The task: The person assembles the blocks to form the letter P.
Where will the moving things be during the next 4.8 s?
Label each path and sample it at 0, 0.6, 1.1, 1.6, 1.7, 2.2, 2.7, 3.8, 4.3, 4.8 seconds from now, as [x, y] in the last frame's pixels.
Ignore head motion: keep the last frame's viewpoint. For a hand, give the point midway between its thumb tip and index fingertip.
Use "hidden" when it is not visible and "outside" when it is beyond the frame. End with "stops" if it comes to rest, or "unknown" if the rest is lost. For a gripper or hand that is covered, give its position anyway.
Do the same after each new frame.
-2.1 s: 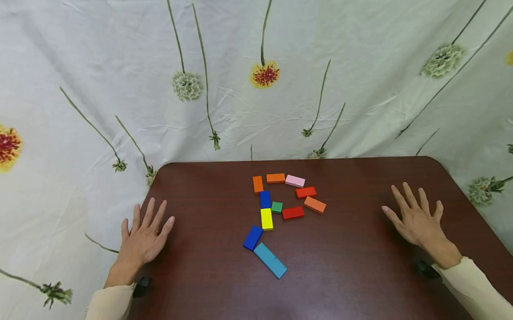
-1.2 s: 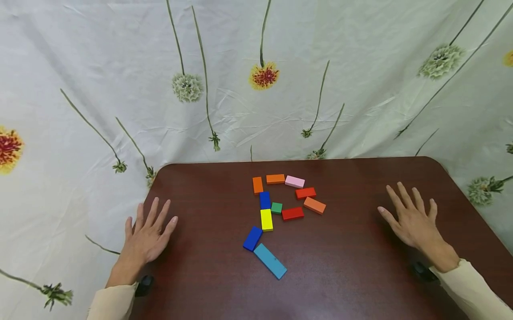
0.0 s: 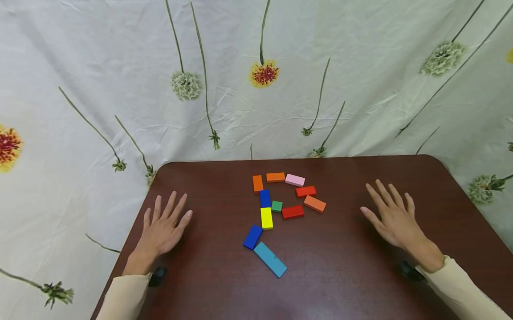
long light blue block: [270, 260] [270, 260] [270, 260] [270, 260] [270, 260] [270, 260] [270, 260] [271, 260] [272, 263] [270, 270]
left hand: [179, 203] [187, 202] [196, 201] [210, 204] [213, 206] [228, 217] [237, 222] [245, 234] stops
right hand: [353, 195] [339, 199] [324, 204] [307, 210] [303, 212] [279, 226] [267, 236] [260, 260] [260, 263] [256, 267]

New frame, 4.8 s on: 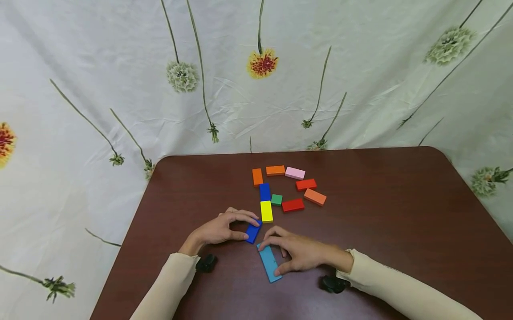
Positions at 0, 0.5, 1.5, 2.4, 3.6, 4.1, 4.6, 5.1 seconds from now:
long light blue block: [269, 264] [266, 268] [254, 278] stops
right hand: [256, 261] [251, 265] [240, 274] [237, 274] [252, 259] [259, 254] [258, 254] [259, 245]

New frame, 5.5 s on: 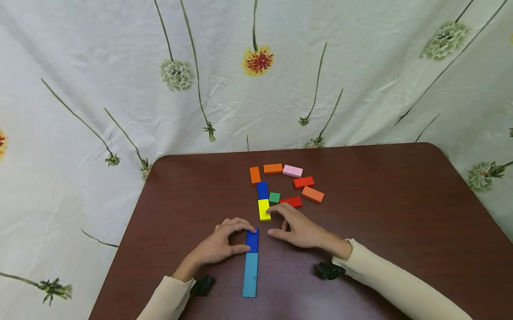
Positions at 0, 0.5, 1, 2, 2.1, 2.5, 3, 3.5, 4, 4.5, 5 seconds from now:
yellow block: [265, 210] [265, 210] [264, 210] [264, 209] [264, 210] [264, 211] [262, 211] [257, 213] [254, 215] stops
left hand: [244, 240] [244, 240] [243, 252] [243, 258] stops
right hand: [257, 223] [253, 212] [254, 210] [253, 211] [252, 212] [253, 213] [252, 213] [247, 214] [243, 215] stops

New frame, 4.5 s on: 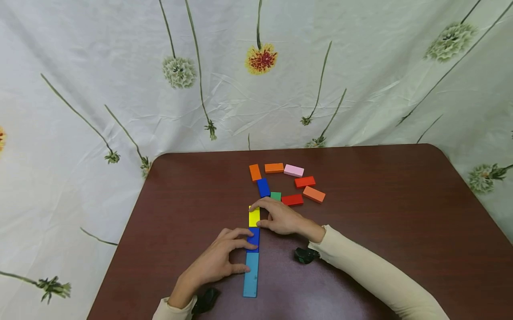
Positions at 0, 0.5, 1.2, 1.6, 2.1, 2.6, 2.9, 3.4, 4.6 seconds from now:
right hand: [243, 217] [243, 218] [243, 218] [243, 218] [243, 217] [246, 205] [248, 193] stops

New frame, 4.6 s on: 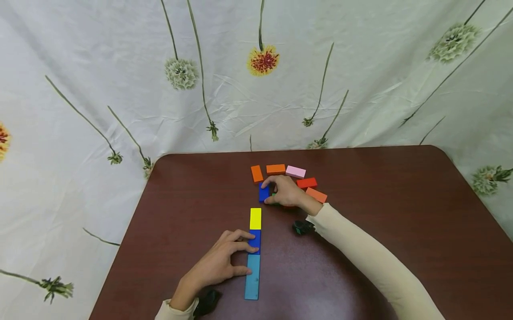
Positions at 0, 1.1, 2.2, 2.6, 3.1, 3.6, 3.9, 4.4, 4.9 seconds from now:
dark blue block: [265, 193] [259, 195] [256, 198] stops

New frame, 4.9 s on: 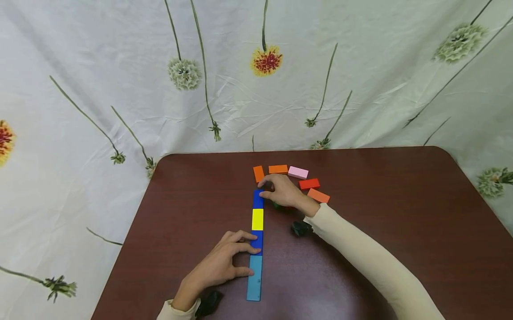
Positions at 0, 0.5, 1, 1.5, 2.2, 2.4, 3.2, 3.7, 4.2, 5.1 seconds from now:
right hand: [249, 191] [251, 174] [250, 175] [250, 177] stops

